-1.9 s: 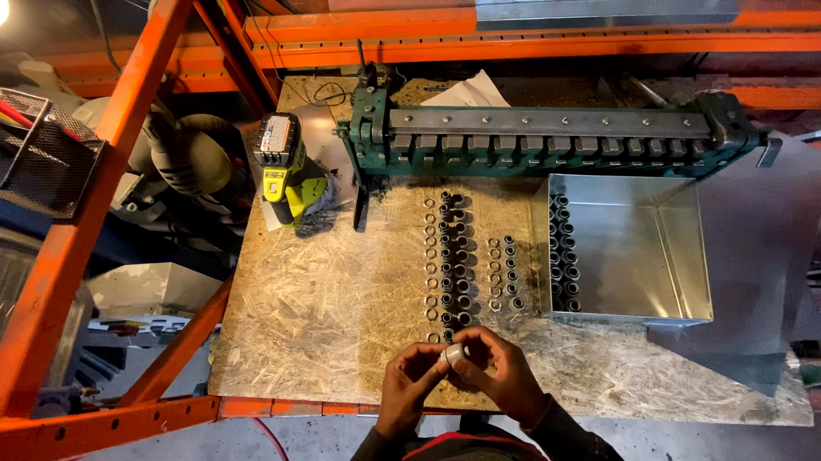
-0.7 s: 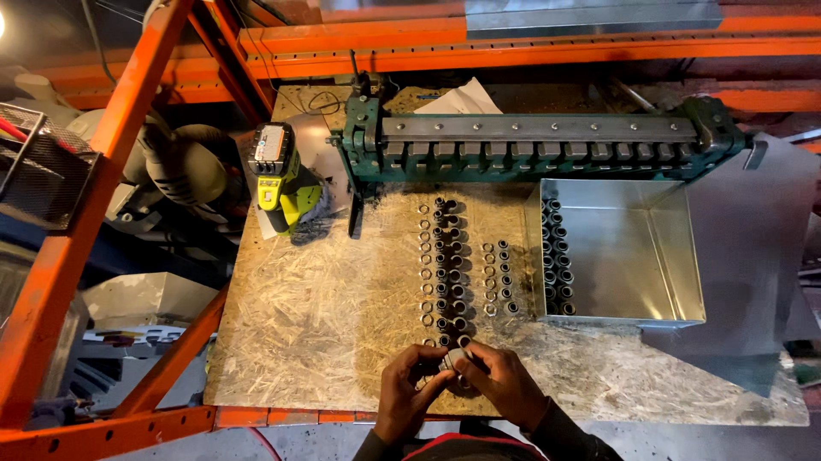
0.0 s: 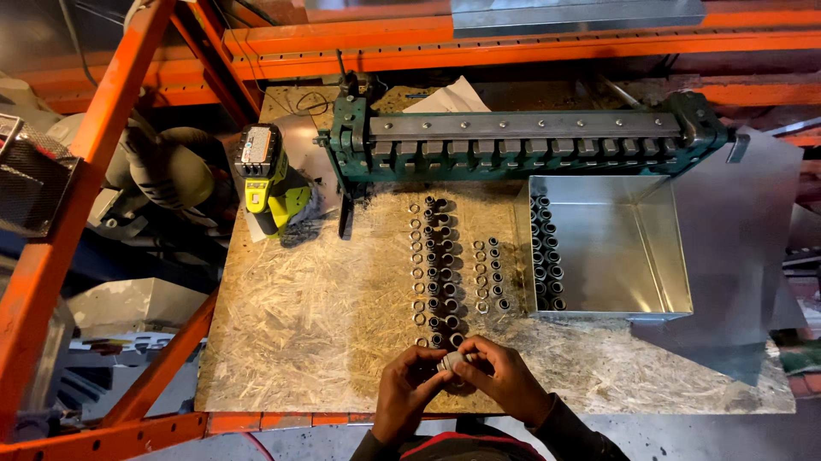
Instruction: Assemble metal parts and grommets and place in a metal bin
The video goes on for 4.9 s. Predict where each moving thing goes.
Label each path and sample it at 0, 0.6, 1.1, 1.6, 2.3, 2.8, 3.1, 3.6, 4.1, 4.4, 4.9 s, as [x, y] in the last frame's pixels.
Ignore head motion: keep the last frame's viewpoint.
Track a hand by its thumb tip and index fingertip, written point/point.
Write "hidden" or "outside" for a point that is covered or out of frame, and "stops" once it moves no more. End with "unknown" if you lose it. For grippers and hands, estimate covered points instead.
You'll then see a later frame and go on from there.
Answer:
assembled metal cable fitting: [454, 362] [450, 361] [441, 367] [421, 365] [430, 374] [502, 337] [573, 279] [574, 222] [562, 214] [564, 211] [566, 206]
left hand: [452, 371]/[446, 356] [443, 366]/[446, 355] [438, 378]/[433, 360] [418, 372]/[419, 355] [422, 380]/[425, 364] [474, 344]/[475, 332] [460, 331]/[460, 327] [439, 349]/[439, 346] [422, 346]/[424, 347] [423, 350]/[425, 352] [413, 361]/[416, 362]
right hand: [455, 364]/[457, 358] [448, 374]/[452, 352] [440, 365]/[445, 373] [420, 379]/[425, 355] [426, 386]/[434, 366] [496, 353]/[502, 329] [562, 288]/[565, 280] [561, 227]/[573, 218] [555, 222]/[563, 209] [555, 216]/[563, 205] [558, 217]/[570, 203]

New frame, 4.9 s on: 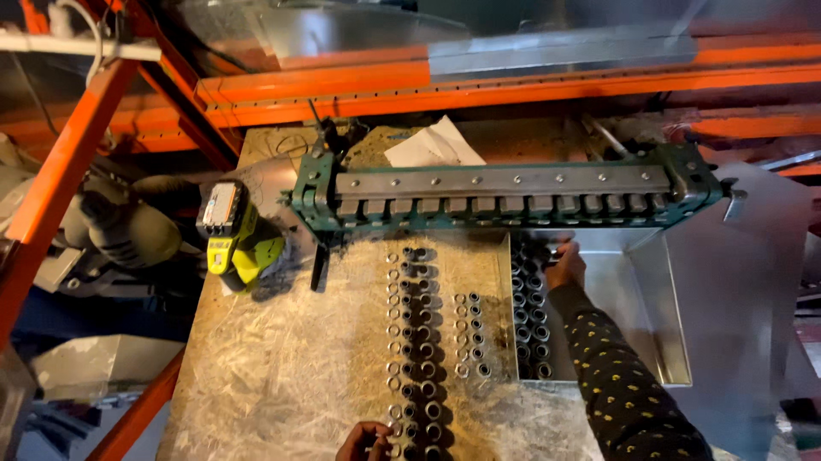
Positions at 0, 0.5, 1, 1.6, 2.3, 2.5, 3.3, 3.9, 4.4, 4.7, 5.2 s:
assembled metal cable fitting: [554, 254] [536, 257] stops
threaded fitting body with grommet: [408, 452] [408, 452] [408, 452] [411, 445] [413, 436] [407, 434] [399, 430] stops
thin metal lock ring: hidden [399, 450] hidden hidden [386, 440] [387, 431] [388, 429] [392, 425] [390, 431] [389, 425] [391, 424]
left hand: [385, 432]/[389, 431] [380, 454]/[380, 434] [392, 454]/[394, 445] [405, 448]/[408, 436] [386, 442]/[380, 445] [386, 438]/[383, 425] [382, 436]/[388, 419] [386, 431]/[391, 416] [384, 440]/[390, 416] [384, 436]/[380, 411] [380, 431]/[377, 411]
right hand: [547, 264]/[559, 250] [537, 321]/[547, 310] [414, 458]/[407, 446] outside/[410, 453] [411, 448]/[416, 422] [407, 448]/[410, 424] [400, 444]/[402, 421] [405, 432]/[405, 418] [414, 422]/[398, 444] [415, 423]/[400, 441] [416, 422]/[395, 437]

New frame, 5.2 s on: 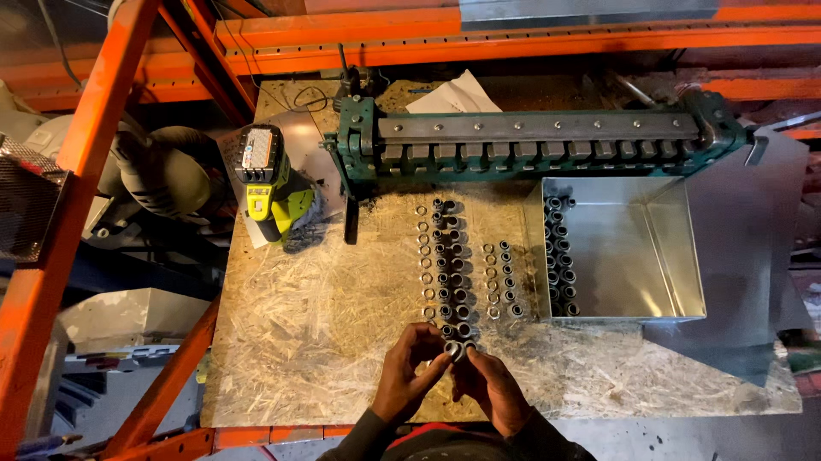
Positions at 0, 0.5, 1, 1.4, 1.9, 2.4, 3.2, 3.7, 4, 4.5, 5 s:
left hand: [444, 353]/[439, 337] [446, 355]/[446, 339] [453, 352]/[449, 338] [460, 350]/[451, 338] [460, 349]/[458, 340] [463, 352]/[460, 341] [457, 341]/[453, 336] [457, 344]/[457, 337] [458, 348]/[457, 334] [459, 351]/[457, 338] [456, 357]/[455, 346]
right hand: [470, 349]/[448, 365] [473, 348]/[458, 368] [471, 344]/[456, 364] [473, 344]/[459, 363] [480, 345]/[459, 357] [480, 340]/[458, 360] [464, 357]/[461, 338] [470, 349]/[453, 338] [475, 347]/[457, 351] [474, 349]/[458, 347] [473, 354]/[456, 358]

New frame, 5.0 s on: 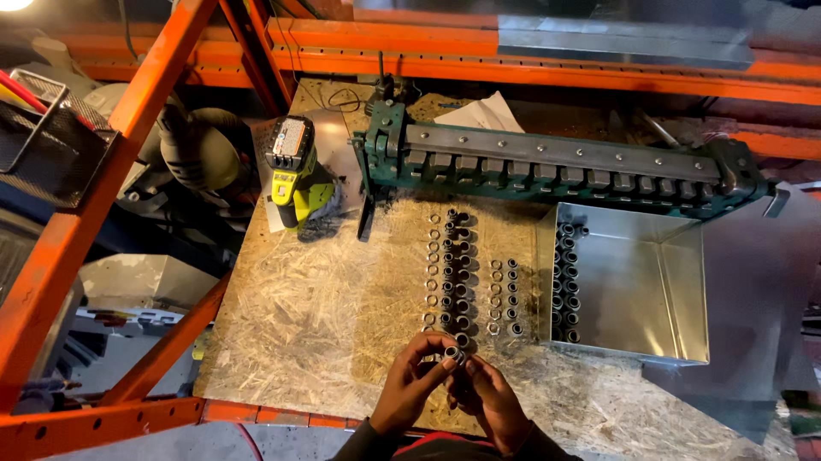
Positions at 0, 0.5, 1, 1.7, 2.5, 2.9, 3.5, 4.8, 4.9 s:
threaded fitting body with grommet: [454, 356] [458, 379] [441, 367] [429, 370] [435, 371] [435, 366] [441, 372] stops
thin metal lock ring: [452, 353] [456, 375] [437, 367] [424, 370] [432, 370] [433, 366] [440, 372] hidden hidden
metal cap nut: hidden hidden hidden [458, 387] [450, 371] [448, 367] [453, 374] stops
left hand: [451, 359]/[452, 348] [452, 381]/[459, 370] [450, 374]/[449, 357] [419, 372]/[421, 362] [427, 377]/[431, 362] [430, 370]/[434, 356] [438, 378]/[440, 361] [439, 385]/[441, 366] [440, 386]/[443, 366]
right hand: [468, 361]/[451, 363] [468, 373]/[448, 395] [460, 364]/[445, 375] [469, 411]/[454, 385] [449, 388]/[450, 359] [449, 382]/[449, 357] [459, 365]/[455, 385] [436, 386]/[466, 378] [432, 386]/[471, 383]

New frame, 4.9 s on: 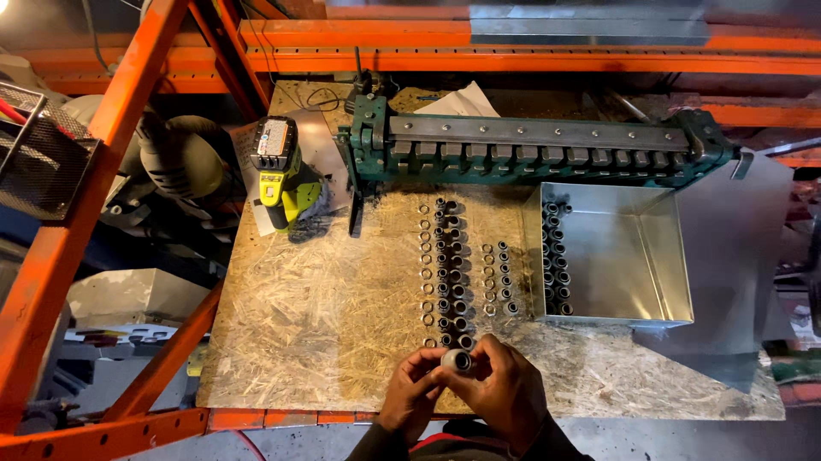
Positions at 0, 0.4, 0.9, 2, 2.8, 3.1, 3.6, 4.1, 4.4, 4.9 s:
threaded fitting body with grommet: [449, 362] [448, 358] [446, 356] [443, 357] [447, 355] [445, 355] [450, 352] [448, 345] stops
metal cap nut: [459, 361] [457, 354] [455, 352] [453, 356] [457, 352] [456, 352] [461, 349] [459, 342] stops
left hand: [445, 371]/[446, 353] [444, 366]/[446, 351] [439, 364]/[442, 347] [438, 363]/[441, 349] [442, 359]/[443, 347] [439, 360]/[443, 347] [444, 357]/[446, 346] [444, 351]/[446, 341] stops
right hand: [439, 372]/[475, 365] [458, 374]/[460, 328] [468, 372]/[457, 334] [463, 370]/[452, 338] [456, 360]/[465, 337] [464, 367]/[458, 325] [462, 364]/[460, 323] [460, 356]/[461, 322] [453, 344]/[465, 334] [449, 344]/[472, 328]

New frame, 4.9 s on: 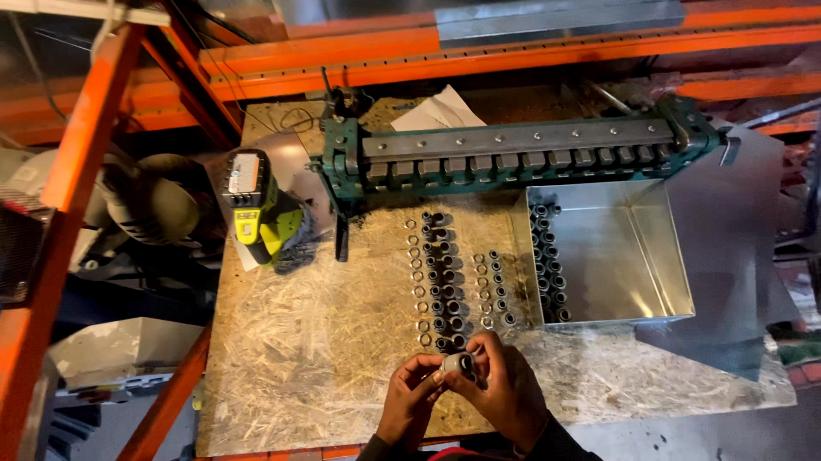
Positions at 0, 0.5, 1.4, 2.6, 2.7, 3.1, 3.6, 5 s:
threaded fitting body with grommet: [449, 369] [468, 356] [478, 350] [469, 373] [462, 367] [467, 366] [466, 362] [493, 357]
metal cap nut: [460, 365] [479, 351] [490, 346] [478, 371] [472, 365] [476, 364] [476, 360] [503, 358]
left hand: [443, 374]/[443, 362] [461, 358]/[466, 350] [476, 356]/[470, 346] [467, 383]/[460, 376] [462, 376]/[456, 365] [465, 373]/[456, 369] [462, 365]/[451, 363] [491, 354]/[481, 375]
right hand: [446, 375]/[468, 354] [475, 360]/[490, 330] [487, 354]/[489, 338] [470, 367]/[476, 379] [468, 378]/[467, 363] [468, 360]/[482, 378] [469, 366]/[474, 356] [498, 361]/[495, 357]

